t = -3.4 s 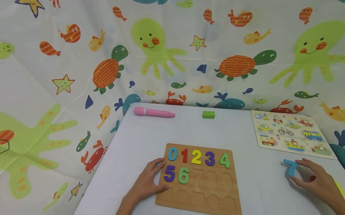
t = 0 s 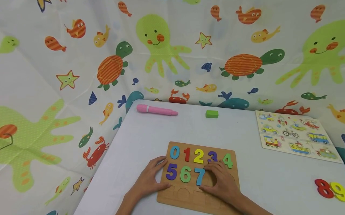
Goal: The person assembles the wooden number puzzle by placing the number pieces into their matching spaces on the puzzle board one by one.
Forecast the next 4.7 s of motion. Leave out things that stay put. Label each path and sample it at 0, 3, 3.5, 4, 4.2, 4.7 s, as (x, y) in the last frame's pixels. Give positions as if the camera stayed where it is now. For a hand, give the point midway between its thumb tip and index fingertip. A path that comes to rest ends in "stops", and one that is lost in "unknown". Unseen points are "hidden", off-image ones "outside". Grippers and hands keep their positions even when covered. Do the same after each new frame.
red number 8 piece: (324, 188) (317, 178) (272, 162) (231, 164) (224, 167) (216, 176)
right hand: (199, 179) (315, 179) (269, 163) (230, 166) (223, 171) (214, 179)

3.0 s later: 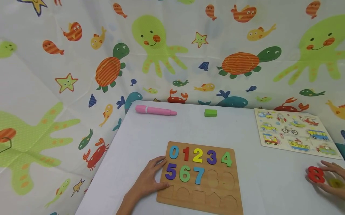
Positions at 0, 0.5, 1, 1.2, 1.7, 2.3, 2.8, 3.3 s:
red number 8 piece: (316, 175) (269, 159) (229, 162) (222, 166) (214, 175) stops
right hand: (315, 176) (268, 161) (228, 165) (222, 170) (213, 178) stops

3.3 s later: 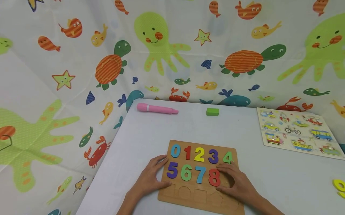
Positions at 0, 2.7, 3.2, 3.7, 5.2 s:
yellow number 9 piece: (340, 188) hidden (282, 164) (251, 165) (231, 178)

